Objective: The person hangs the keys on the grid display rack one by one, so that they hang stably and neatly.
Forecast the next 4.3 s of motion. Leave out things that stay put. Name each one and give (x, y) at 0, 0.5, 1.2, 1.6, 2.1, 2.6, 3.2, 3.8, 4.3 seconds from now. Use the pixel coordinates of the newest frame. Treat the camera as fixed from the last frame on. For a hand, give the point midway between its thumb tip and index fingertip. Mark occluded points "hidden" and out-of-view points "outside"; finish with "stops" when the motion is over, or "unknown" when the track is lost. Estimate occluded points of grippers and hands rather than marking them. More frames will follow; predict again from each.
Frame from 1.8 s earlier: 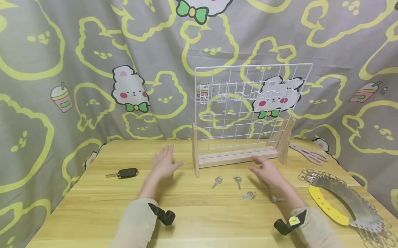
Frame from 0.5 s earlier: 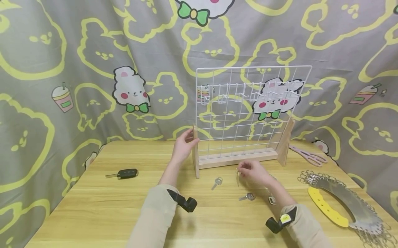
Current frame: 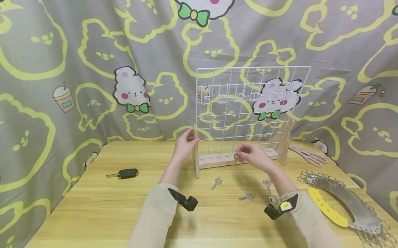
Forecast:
silver key with ring: (236, 159) (232, 147) (213, 115) (211, 112) (209, 108) (209, 109) stops
right hand: (237, 155) (232, 139) (213, 108) (211, 101) (210, 98) (210, 100) (221, 122) (224, 159) (220, 174)

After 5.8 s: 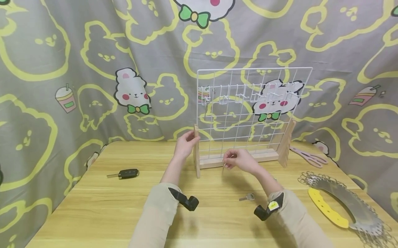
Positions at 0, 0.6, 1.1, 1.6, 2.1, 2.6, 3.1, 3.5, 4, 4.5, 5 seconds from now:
silver key with ring: (225, 165) (226, 143) (227, 125) (228, 110) (227, 108) stops
right hand: (225, 162) (228, 133) (229, 116) (231, 101) (230, 99) (230, 106) (237, 130) (248, 152) (254, 179) (253, 194) (251, 196)

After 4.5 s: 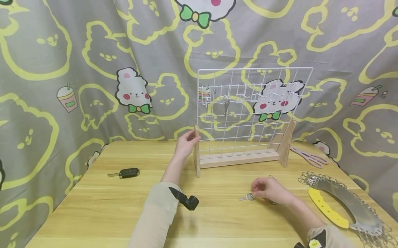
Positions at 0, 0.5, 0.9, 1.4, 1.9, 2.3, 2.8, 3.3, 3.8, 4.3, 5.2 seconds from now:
silver key with ring: (248, 197) (248, 197) (247, 197) (247, 197) (249, 199) (250, 198) (252, 182) (256, 163) (258, 137) (254, 128) (249, 108)
right hand: (253, 194) (252, 196) (252, 196) (252, 195) (251, 193) (252, 191) (254, 177) (258, 156) (259, 130) (255, 119) (251, 99)

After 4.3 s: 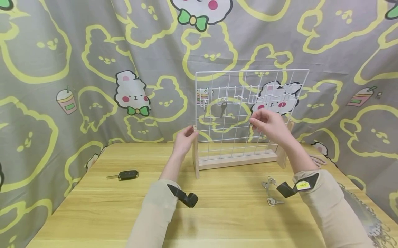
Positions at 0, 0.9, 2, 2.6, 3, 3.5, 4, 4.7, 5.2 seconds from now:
silver key with ring: (251, 129) (246, 110) (240, 108) stops
silver key with ring: (266, 187) (266, 187) (266, 187) (266, 187) (266, 187) (266, 187) (268, 190) (270, 174) (271, 160)
right hand: (252, 120) (248, 100) (250, 104) (264, 141) (273, 167) (273, 182) (272, 183) (273, 168) (274, 151)

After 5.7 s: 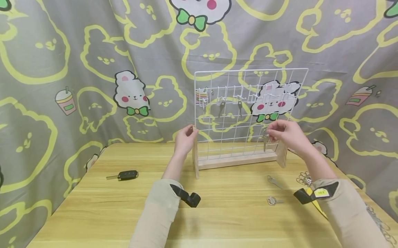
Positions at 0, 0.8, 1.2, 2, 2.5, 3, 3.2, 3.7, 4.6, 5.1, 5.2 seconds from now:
silver key with ring: (266, 141) (264, 111) (262, 108) (255, 108) stops
right hand: (269, 132) (266, 100) (265, 98) (263, 107) (270, 129) (276, 159) (275, 167) (272, 175) (271, 182) (273, 179) (274, 176)

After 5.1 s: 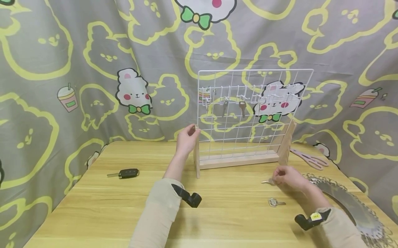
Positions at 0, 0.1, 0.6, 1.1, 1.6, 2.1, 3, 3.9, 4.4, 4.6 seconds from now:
silver key with ring: (269, 181) (269, 180) (277, 162) (280, 144) (282, 124) (283, 110) (282, 107) (272, 107) stops
right hand: (275, 180) (276, 177) (281, 158) (284, 135) (286, 115) (287, 101) (287, 97) (284, 107) (287, 134) (285, 148)

